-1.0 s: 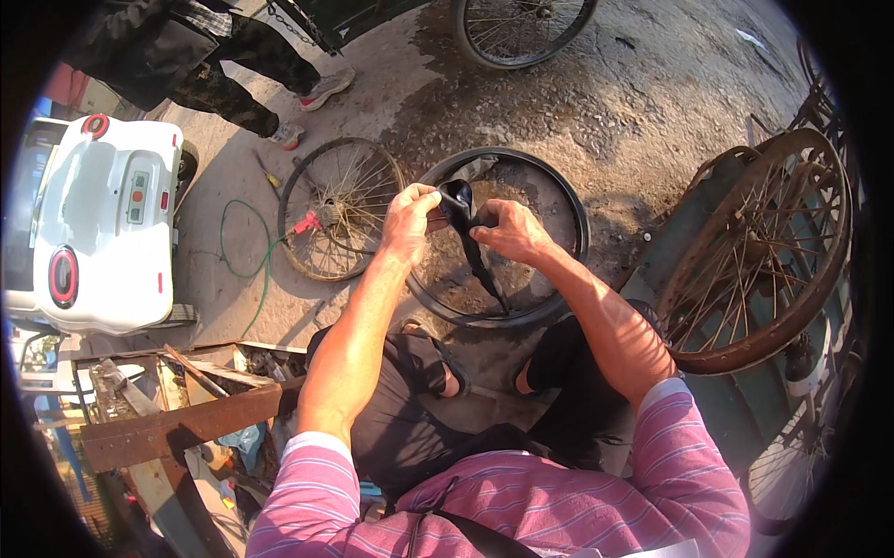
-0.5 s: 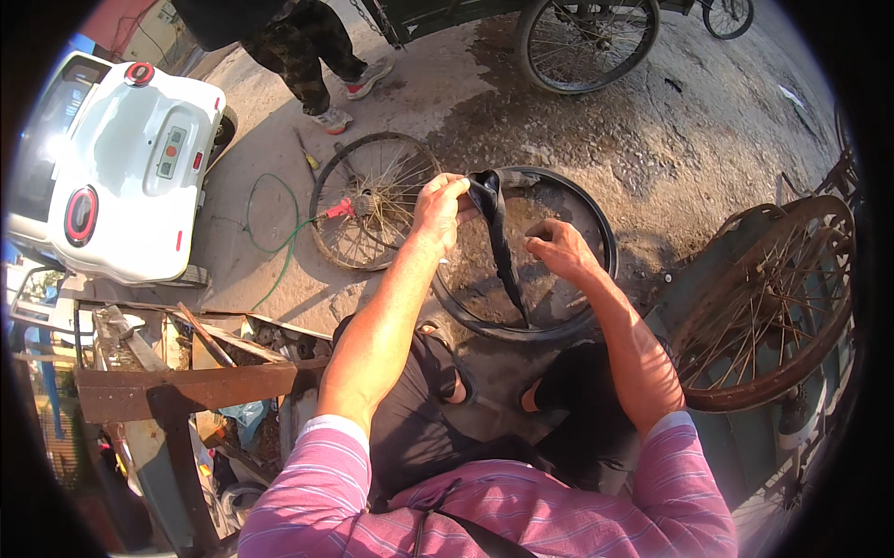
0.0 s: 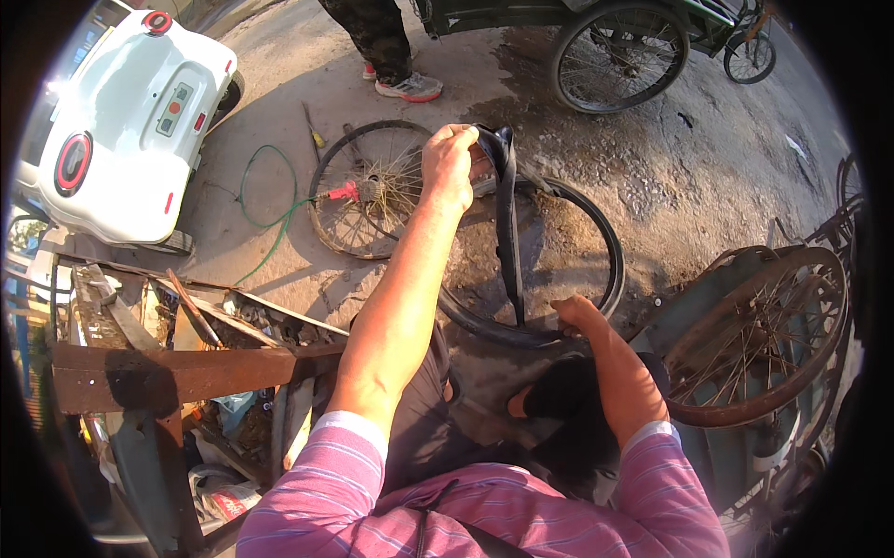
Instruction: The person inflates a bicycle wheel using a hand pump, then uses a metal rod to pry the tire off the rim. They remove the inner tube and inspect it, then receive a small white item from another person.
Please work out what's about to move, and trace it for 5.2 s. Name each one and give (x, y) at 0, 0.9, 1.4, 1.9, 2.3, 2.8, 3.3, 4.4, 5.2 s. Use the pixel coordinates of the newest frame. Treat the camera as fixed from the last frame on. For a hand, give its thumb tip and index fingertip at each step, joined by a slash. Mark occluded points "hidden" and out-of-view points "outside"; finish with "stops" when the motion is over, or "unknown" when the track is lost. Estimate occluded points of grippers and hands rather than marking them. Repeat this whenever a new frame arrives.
black rubber inner tube: (506, 209) (499, 196) (79, 234) (294, 192) (309, 231) (376, 235) stops
black bicycle tire: (528, 261) (516, 232) (417, 154) (428, 206) (424, 222) stops
left hand: (471, 127)/(474, 129) (495, 113)/(507, 112) (218, 140)/(226, 124) (280, 155)/(286, 153) (295, 159)/(297, 155) (371, 158)/(362, 150) (550, 280)/(546, 258) (551, 288)/(548, 266) (509, 195)/(497, 206)
right hand: (550, 303)/(558, 324) (540, 305)/(535, 309) (433, 203)/(442, 198) (466, 268)/(464, 273) (506, 301)/(506, 302) (513, 281)/(508, 284) (515, 304)/(521, 296) (513, 317)/(516, 307) (509, 320)/(513, 309)

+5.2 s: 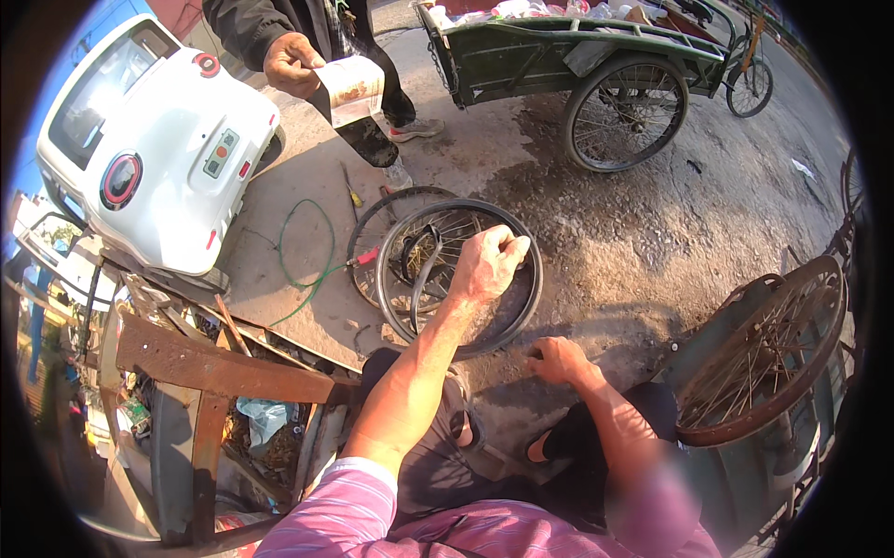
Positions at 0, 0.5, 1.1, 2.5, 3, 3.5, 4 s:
small white paper banknote: (352, 89) (366, 148) (429, 209) (524, 328) (460, 357) outside outside
left hand: (529, 247)/(519, 258) (359, 164)/(367, 159) (430, 204)/(433, 201) (532, 323)/(526, 315) (450, 367)/(450, 361) outside outside
right hand: (531, 364)/(535, 355) (533, 362)/(535, 352) (529, 353)/(534, 344) (534, 329)/(536, 333) (551, 328)/(547, 321) stops

